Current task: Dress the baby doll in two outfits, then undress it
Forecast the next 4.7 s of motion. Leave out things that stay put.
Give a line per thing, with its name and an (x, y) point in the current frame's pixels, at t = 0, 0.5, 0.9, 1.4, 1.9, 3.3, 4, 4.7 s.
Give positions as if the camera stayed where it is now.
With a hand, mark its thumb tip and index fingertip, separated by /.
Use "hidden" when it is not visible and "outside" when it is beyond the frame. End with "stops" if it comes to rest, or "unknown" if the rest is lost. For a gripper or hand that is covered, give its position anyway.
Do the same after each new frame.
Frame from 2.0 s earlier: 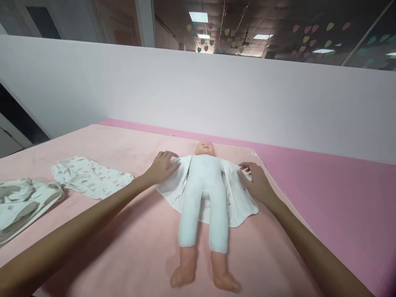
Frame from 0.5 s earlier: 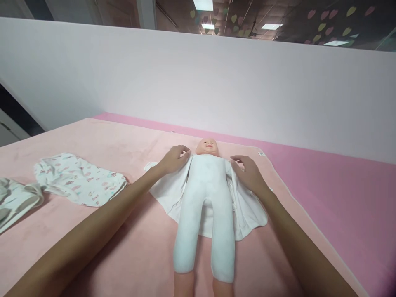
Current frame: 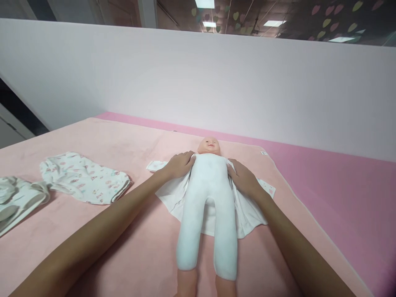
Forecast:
white long-sleeved baby shirt: (241, 203) (239, 200) (240, 192) (242, 191) (241, 191) (249, 199) (247, 196) (250, 194)
left hand: (196, 156)/(196, 158) (196, 155)/(196, 157) (195, 156)/(194, 159) (178, 153)/(171, 161) (155, 163)/(151, 165) (248, 189)/(241, 183) (247, 193)/(238, 190) (248, 194)/(236, 190)
right hand: (229, 163)/(224, 161) (233, 159)/(227, 156) (247, 167)/(240, 170) (270, 190)/(267, 186) (278, 187)/(279, 188) (265, 208)/(271, 209) (252, 233)/(254, 235) (245, 237)/(245, 236)

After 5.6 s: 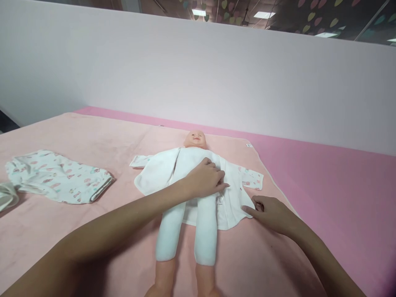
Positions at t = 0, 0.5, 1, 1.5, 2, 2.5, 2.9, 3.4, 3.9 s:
white long-sleeved baby shirt: (231, 190) (232, 189) (230, 189) (231, 187) (231, 187) (232, 177) (229, 176) stops
left hand: (230, 184)/(217, 183) (231, 187)/(226, 180) (231, 169)/(228, 163) (233, 159)/(218, 161) (233, 158)/(217, 162) (226, 158)/(225, 158) (226, 158)/(224, 159) (223, 168)/(224, 158) (219, 173)/(224, 160)
right hand: (244, 204)/(265, 209) (239, 221)/(252, 224) (237, 217)/(259, 219) (238, 216)/(260, 219) (237, 216)/(260, 218) (231, 206)/(226, 201) (222, 211)/(212, 201) (218, 209)/(215, 193) (218, 207)/(210, 191)

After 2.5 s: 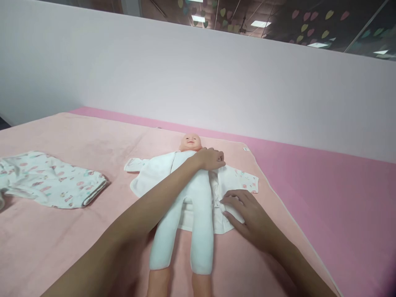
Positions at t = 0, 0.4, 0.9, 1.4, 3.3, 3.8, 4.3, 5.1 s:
white long-sleeved baby shirt: (229, 181) (224, 179) (226, 179) (223, 178) (63, 289) stops
white baby pants with pink print: (51, 180) (51, 180) (51, 180) (51, 180) (20, 184) hidden hidden hidden
left hand: (223, 162)/(222, 162) (223, 162)/(221, 163) (220, 172)/(221, 161) (216, 177)/(221, 164) (78, 203)/(83, 194) unknown
right hand: (228, 210)/(222, 206) (219, 216)/(209, 206) (215, 213)/(212, 198) (215, 211)/(207, 195) outside unknown

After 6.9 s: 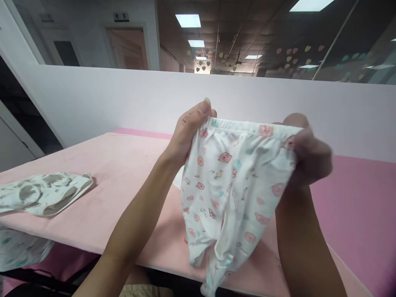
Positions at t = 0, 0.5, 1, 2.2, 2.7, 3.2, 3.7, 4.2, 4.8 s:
white baby pants with pink print: (234, 190) (230, 192) (221, 197) (210, 182) (229, 171) (234, 180) (232, 180) (237, 180) (236, 204)
left hand: (204, 101)/(217, 128) (235, 139)/(216, 143) (235, 115)/(229, 129) (217, 135)/(211, 138) (213, 144)/(216, 136) (220, 150)/(219, 149) (214, 158)/(217, 149) (219, 177)/(216, 169) (221, 190)/(225, 195)
right hand: (295, 130)/(286, 148) (251, 134)/(253, 147) (230, 192)/(210, 171) (213, 184)/(203, 170) (226, 175)/(221, 157) (236, 165)/(219, 146) (237, 162)/(219, 147) (256, 163)/(231, 155) (249, 202)/(225, 182)

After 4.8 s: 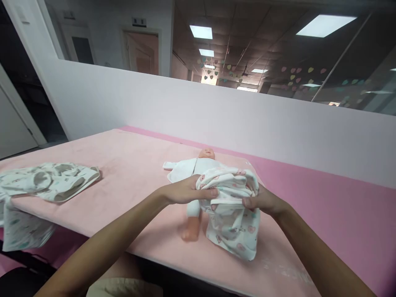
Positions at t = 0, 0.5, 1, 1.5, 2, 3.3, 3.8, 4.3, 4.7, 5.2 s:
white baby pants with pink print: (231, 206) (213, 234) (204, 256) (204, 247) (205, 228) (210, 219) stops
baby doll: (204, 167) (204, 167) (204, 167) (204, 167) (204, 167) (212, 171) (212, 175) (212, 177) stops
left hand: (221, 193)/(222, 198) (204, 230)/(206, 217) (181, 240)/(182, 239) (184, 221)/(189, 218) (182, 208)/(183, 206) (208, 196)/(207, 197) (212, 195)/(210, 196) stops
right hand: (242, 205)/(224, 187) (211, 219)/(208, 216) (202, 236)/(197, 224) (194, 230)/(197, 218) (206, 210)/(206, 194) (220, 206)/(210, 201) (218, 204)/(214, 207) (214, 210)/(206, 208) (211, 214)/(202, 200) (211, 215)/(207, 211)

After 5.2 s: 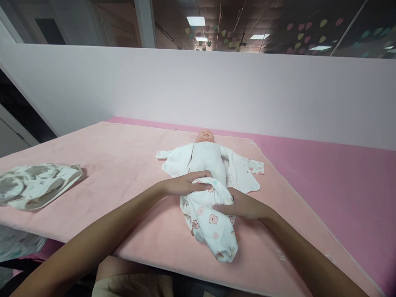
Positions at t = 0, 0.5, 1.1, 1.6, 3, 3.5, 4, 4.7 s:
white baby pants with pink print: (209, 214) (213, 216) (213, 214) (214, 208) (211, 210) (213, 207) (212, 209) (214, 212)
left hand: (214, 186)/(213, 187) (205, 203)/(211, 197) (204, 211)/(214, 204) (210, 208)/(218, 205) (211, 200)/(221, 192) (212, 196)/(223, 187) (213, 199)/(221, 191) (210, 201)/(219, 193)
right hand: (213, 208)/(208, 203) (218, 204)/(209, 201) (217, 189)/(213, 202) (221, 186)/(209, 193) (215, 216)/(204, 201) (218, 190)/(207, 188) (218, 210)/(206, 201) (225, 212)/(209, 198)

